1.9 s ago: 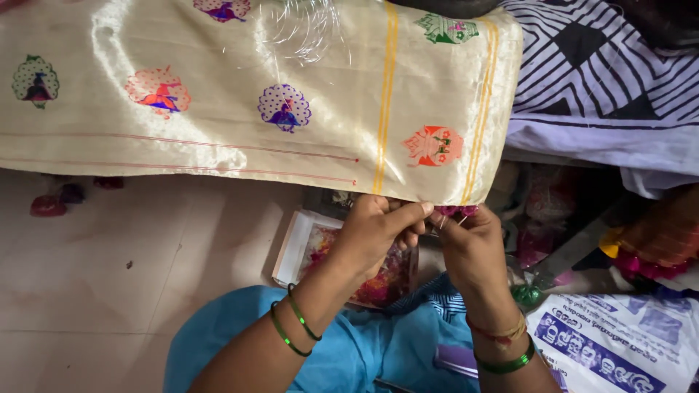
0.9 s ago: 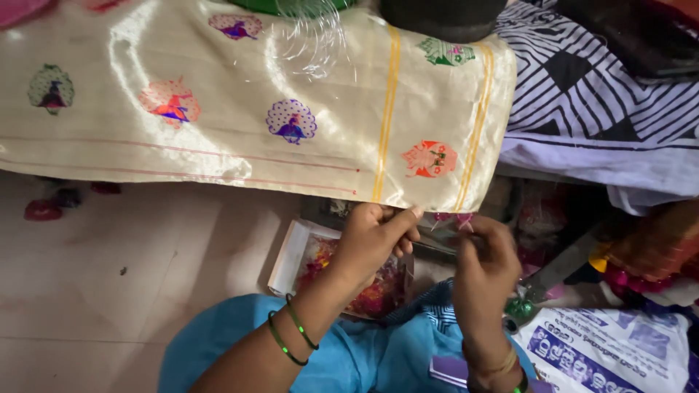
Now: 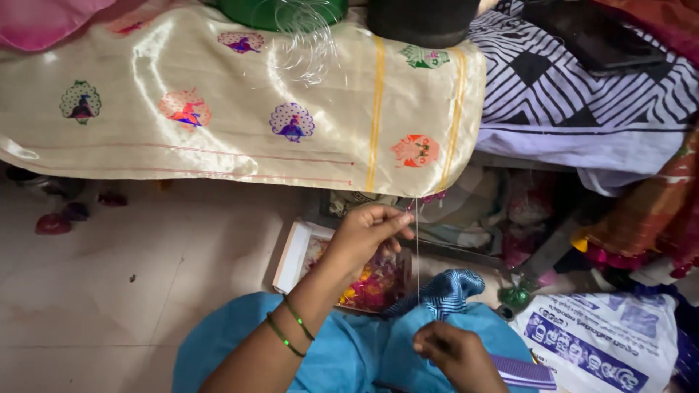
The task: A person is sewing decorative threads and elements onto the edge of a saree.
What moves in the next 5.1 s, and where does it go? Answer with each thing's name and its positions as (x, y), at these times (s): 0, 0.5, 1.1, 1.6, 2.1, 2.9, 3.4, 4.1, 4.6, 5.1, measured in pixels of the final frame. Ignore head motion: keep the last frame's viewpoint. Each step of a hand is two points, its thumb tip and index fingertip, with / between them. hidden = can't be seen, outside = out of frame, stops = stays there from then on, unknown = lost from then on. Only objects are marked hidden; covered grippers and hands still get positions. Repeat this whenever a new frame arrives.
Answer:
sewing needle with white thread: (419, 322) (503, 342) (538, 361) (469, 284) (402, 243) (400, 244) (397, 244) (394, 248) (400, 252) (409, 307)
small magenta bead ornament: hidden (415, 201) (415, 201) (409, 221) (388, 248) (382, 250) (379, 250) (381, 255) (397, 255) (407, 278)
left hand: (404, 218)/(409, 222) (411, 210)/(415, 214) (404, 207)/(405, 210) (403, 231)/(401, 227) (382, 256)/(376, 255) (377, 256)/(370, 257) (375, 255)/(368, 256) (376, 257)/(369, 258) (387, 264)/(386, 258) (397, 288)/(406, 293)
right hand: (417, 347)/(418, 344) (506, 352)/(506, 346) (543, 367)/(545, 362) (481, 301)/(475, 285) (429, 251)/(415, 239) (425, 253)/(411, 242) (425, 253)/(410, 241) (421, 258)/(407, 246) (415, 270)/(405, 252) (426, 336)/(420, 323)

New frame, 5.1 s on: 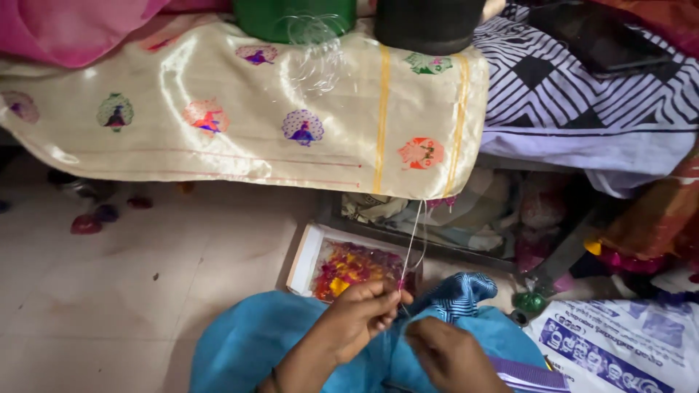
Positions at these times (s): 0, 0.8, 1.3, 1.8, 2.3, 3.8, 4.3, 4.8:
sewing needle with white thread: (407, 314) (552, 368) (626, 362) (670, 347) (600, 363) (630, 379) hidden hidden
small magenta bead ornament: (400, 285) (413, 202) stops
left hand: (394, 295)/(403, 300) (401, 222)/(414, 222) (370, 382)/(360, 382) (340, 385)/(347, 383) (359, 391)/(364, 390) (393, 246)/(394, 225) (391, 220)/(393, 220) (393, 233)/(397, 232)
right hand: (424, 343)/(418, 330) (556, 376)/(556, 368) (663, 351)/(655, 352) outside (662, 359)/(651, 364) outside/(685, 377) unknown

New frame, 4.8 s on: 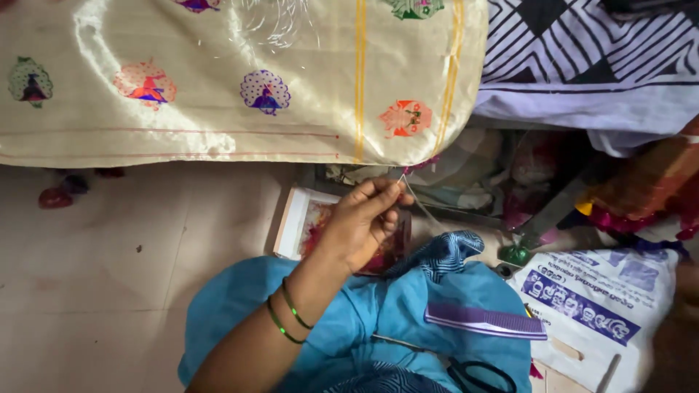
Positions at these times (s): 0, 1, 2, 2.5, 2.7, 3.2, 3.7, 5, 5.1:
left hand: (391, 190)/(395, 190) (397, 216)/(400, 212) (397, 221)/(395, 214) (399, 221)/(400, 216) (397, 216)/(401, 213) (394, 210)/(397, 210) (396, 210)/(398, 211) (376, 204)/(371, 201) (371, 199)/(366, 196)
right hand: (662, 265)/(656, 251) (428, 245)/(428, 237) (423, 245)/(418, 232) (424, 247)/(421, 240) (422, 243)/(421, 238) (418, 246)/(416, 237) (420, 243)/(418, 235) (420, 222)/(417, 218) (424, 220)/(421, 216)

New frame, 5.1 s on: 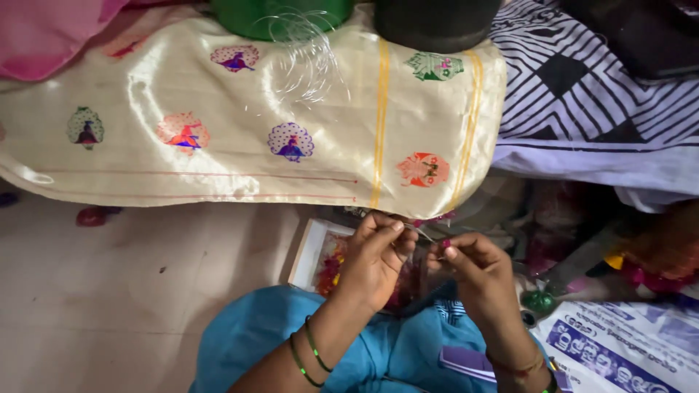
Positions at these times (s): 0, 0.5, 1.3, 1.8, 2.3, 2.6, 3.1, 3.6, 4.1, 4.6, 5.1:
sewing needle with white thread: (439, 258) (434, 249) (422, 237) (420, 234) (421, 233) (420, 234) (423, 232) (422, 233) (420, 228) (403, 218) (496, 301)
left hand: (397, 226)/(393, 224) (396, 219)/(392, 214) (404, 227)/(408, 228) (405, 223)/(408, 227) (404, 222)/(411, 223) (402, 221)/(410, 224) (406, 220)/(413, 223) (408, 218)/(415, 221) (412, 220)/(416, 220) (408, 220)/(413, 212) (409, 222)/(403, 213)
right hand: (449, 250)/(446, 246) (451, 241)/(449, 222) (423, 238)/(422, 222) (423, 231)/(419, 219) (429, 227)/(427, 213) (426, 229)/(424, 214) (428, 225)/(423, 216) (426, 225)/(424, 214) (426, 223)/(437, 203) (415, 219)/(414, 208) (505, 315)/(498, 306)

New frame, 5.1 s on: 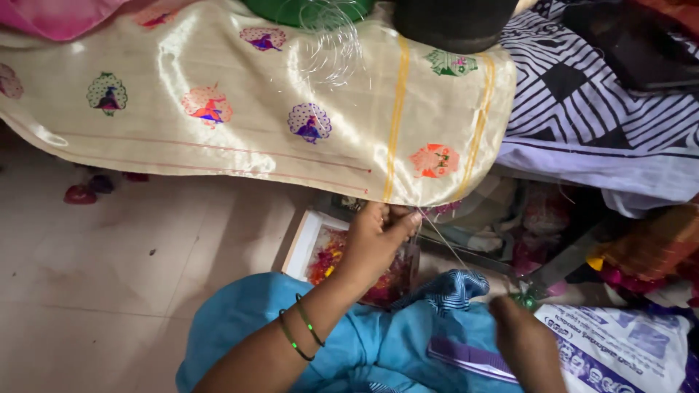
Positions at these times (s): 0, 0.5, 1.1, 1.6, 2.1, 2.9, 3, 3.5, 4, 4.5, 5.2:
sewing needle with white thread: (491, 301) (579, 390) (582, 260) (467, 209) (465, 212) (455, 213) (455, 211) (445, 211) (481, 329) (498, 362) (436, 227)
cream silk saree with peacock motifs: (277, 107) (301, 109) (291, 99) (308, 92) (308, 93) (304, 97) (303, 97) (305, 102) (302, 108) (301, 100) (301, 100)
left hand: (417, 218)/(411, 209) (431, 229)/(431, 228) (430, 223)/(426, 220) (442, 226)/(435, 230) (441, 227)/(435, 228) (441, 222)/(435, 222) (441, 221)/(438, 219) (433, 218)/(434, 211) (424, 220)/(422, 218) (420, 225)/(421, 227) (426, 222)/(427, 224)
right hand: (499, 315)/(493, 307) outside/(585, 387) (597, 273)/(592, 255) (495, 214)/(476, 199) (496, 229)/(475, 199) (486, 234)/(464, 204) (487, 235)/(466, 201) (465, 242)/(448, 210) (483, 345)/(485, 333) (506, 367)/(509, 359) (441, 230)/(438, 228)

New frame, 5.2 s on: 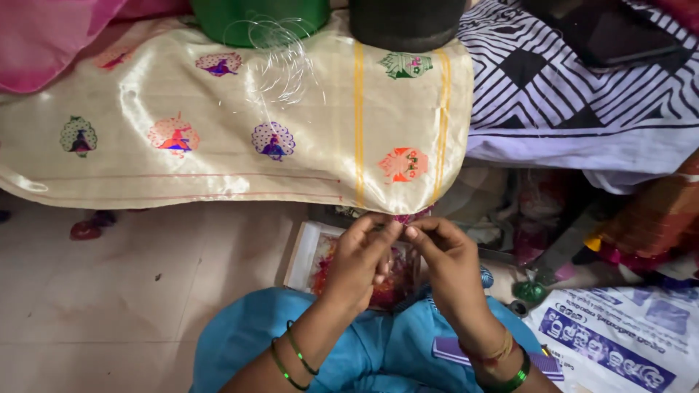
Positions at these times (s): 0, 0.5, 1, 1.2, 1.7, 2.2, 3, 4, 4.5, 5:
sewing needle with white thread: (406, 228) (413, 227) (413, 224) (413, 226) (391, 219) (383, 212) (393, 218) (409, 240) (420, 232) (416, 235)
left hand: (393, 225)/(396, 226) (400, 227)/(398, 227) (404, 235)/(406, 225) (400, 233)/(406, 220) (393, 233)/(388, 230) (391, 227)/(389, 229) (394, 229)/(391, 231) (406, 245)/(403, 241) (396, 234)/(394, 236) (391, 232)/(392, 233)
right hand: (411, 231)/(409, 229) (422, 229)/(423, 224) (419, 240)/(414, 227) (430, 240)/(418, 224) (410, 235)/(380, 196) (403, 223)/(384, 202) (405, 227)/(383, 191) (418, 246)/(416, 237) (436, 236)/(430, 233) (436, 240)/(431, 237)

